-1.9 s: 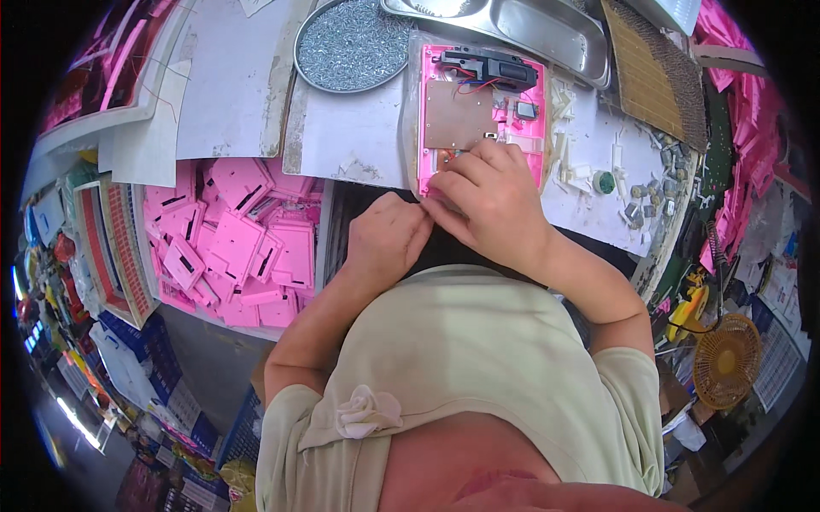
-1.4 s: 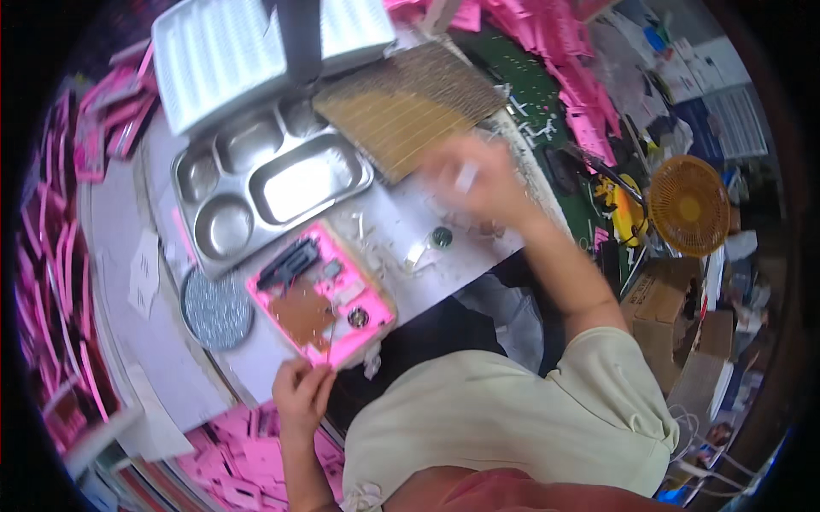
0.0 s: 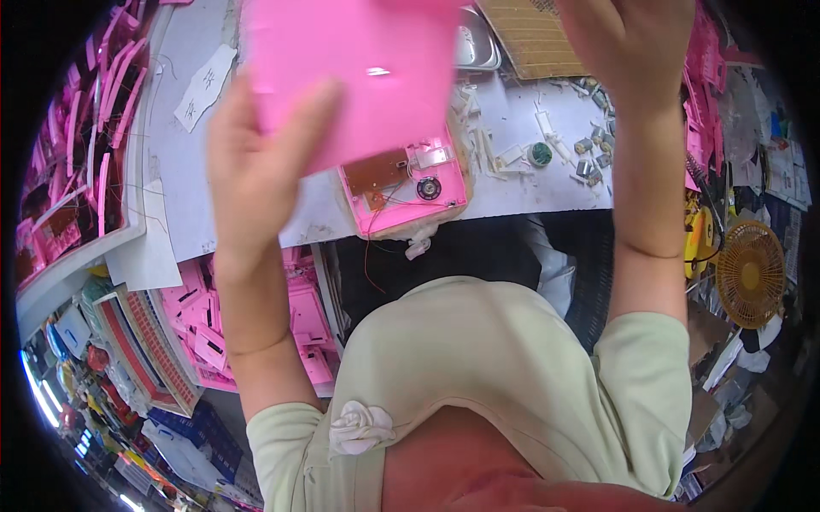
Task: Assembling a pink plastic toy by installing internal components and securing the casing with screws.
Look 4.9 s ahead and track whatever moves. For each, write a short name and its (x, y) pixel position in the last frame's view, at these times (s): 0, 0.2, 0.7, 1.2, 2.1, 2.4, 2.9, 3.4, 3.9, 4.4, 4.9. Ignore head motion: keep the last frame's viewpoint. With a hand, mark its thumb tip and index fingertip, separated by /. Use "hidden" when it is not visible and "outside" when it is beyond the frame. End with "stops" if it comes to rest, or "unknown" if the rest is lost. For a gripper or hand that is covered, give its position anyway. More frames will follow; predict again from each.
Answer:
pink plastic casing cover: (352, 70) (357, 104) (392, 152) (390, 159) (392, 156) (391, 156) stops
left hand: (338, 105)/(329, 63) (320, 125)/(305, 99) (379, 179)/(321, 127) (370, 197)/(328, 159) (362, 199)/(372, 151) (373, 192)/(375, 150) (274, 156)/(271, 156) (255, 139)/(248, 147) (312, 149)/(311, 143) (373, 134)/(373, 132) (374, 153)/(376, 154)

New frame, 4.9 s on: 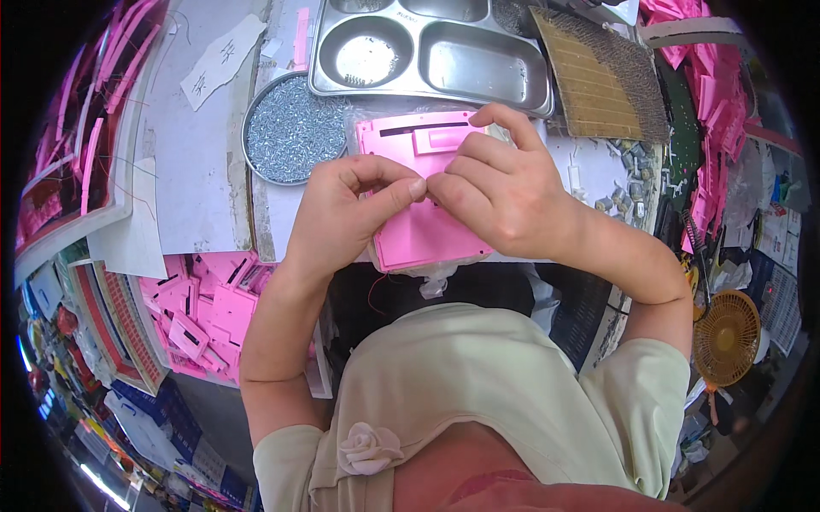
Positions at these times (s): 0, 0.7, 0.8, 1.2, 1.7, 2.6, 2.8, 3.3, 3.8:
gray electric screwdriver: outside outside outside outside hidden hidden hidden hidden (596, 87)
left hand: (419, 187)/(417, 186) (362, 154)/(354, 152) (366, 155)/(358, 153) (364, 163)/(365, 157) (377, 184)/(363, 188) (385, 165)/(381, 150) (278, 146)/(269, 141) (284, 150)/(273, 155) (434, 239)/(443, 231)
right hand: (453, 196)/(459, 188) (467, 118)/(472, 111) (476, 114)/(477, 108) (372, 106)/(381, 93) (288, 107)/(290, 100) (490, 221)/(487, 206) (479, 228)/(477, 213) (486, 222)/(482, 203) outside

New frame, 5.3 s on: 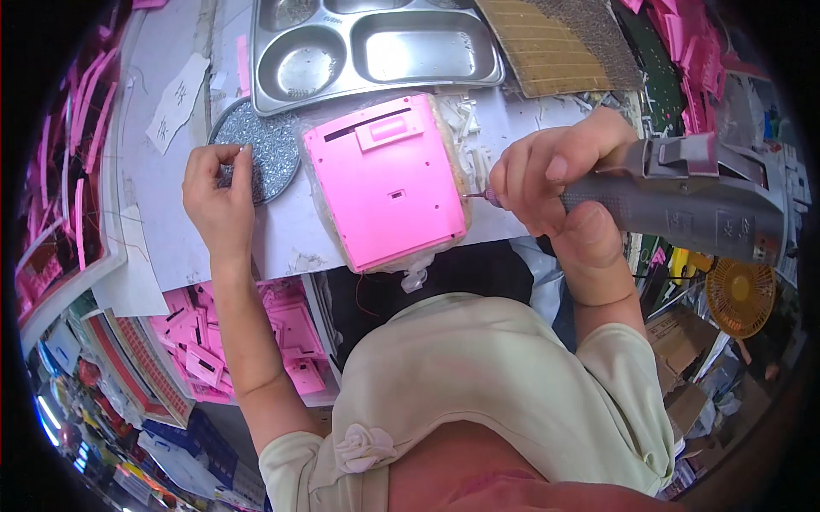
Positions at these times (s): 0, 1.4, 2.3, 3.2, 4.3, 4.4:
gray electric screwdriver: (666, 198) (616, 265) (617, 75) (648, 216) (315, 39) (317, 35)
left hand: (244, 152)/(240, 150) (401, 169)/(404, 150) (401, 182)/(401, 166) (424, 220)/(434, 204) (259, 157)/(253, 157) (266, 156)/(259, 156)
right hand: (573, 222)/(546, 151) (504, 306)/(525, 262) (481, 93)/(518, 99) (637, 328)/(605, 232) (256, 112)/(271, 106) (253, 106)/(272, 97)

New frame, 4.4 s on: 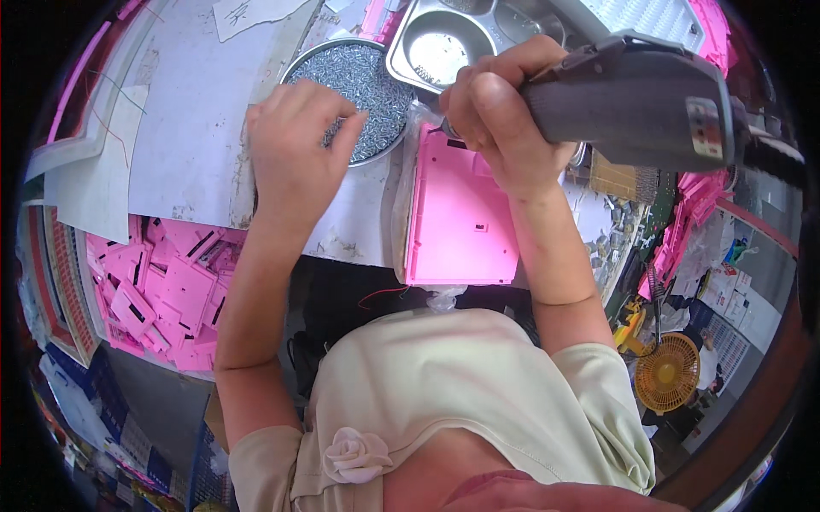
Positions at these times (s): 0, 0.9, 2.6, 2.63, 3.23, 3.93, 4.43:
gray electric screwdriver: (609, 109) (624, 178) (569, 325) (571, 327) (587, 397) (537, 397) (708, 313)
left hand: (356, 115)/(351, 110) (405, 185)/(403, 176) (397, 245)/(392, 242) (399, 247)/(395, 242) (417, 263)/(419, 261) (398, 283)/(428, 245) (420, 245)/(446, 214)
right hand: (480, 84)/(495, 90) (478, 154)/(495, 134) (412, 293)/(446, 278) (421, 304)/(451, 280) (538, 413)/(528, 340) (419, 365)/(446, 341) (691, 306)/(685, 264)

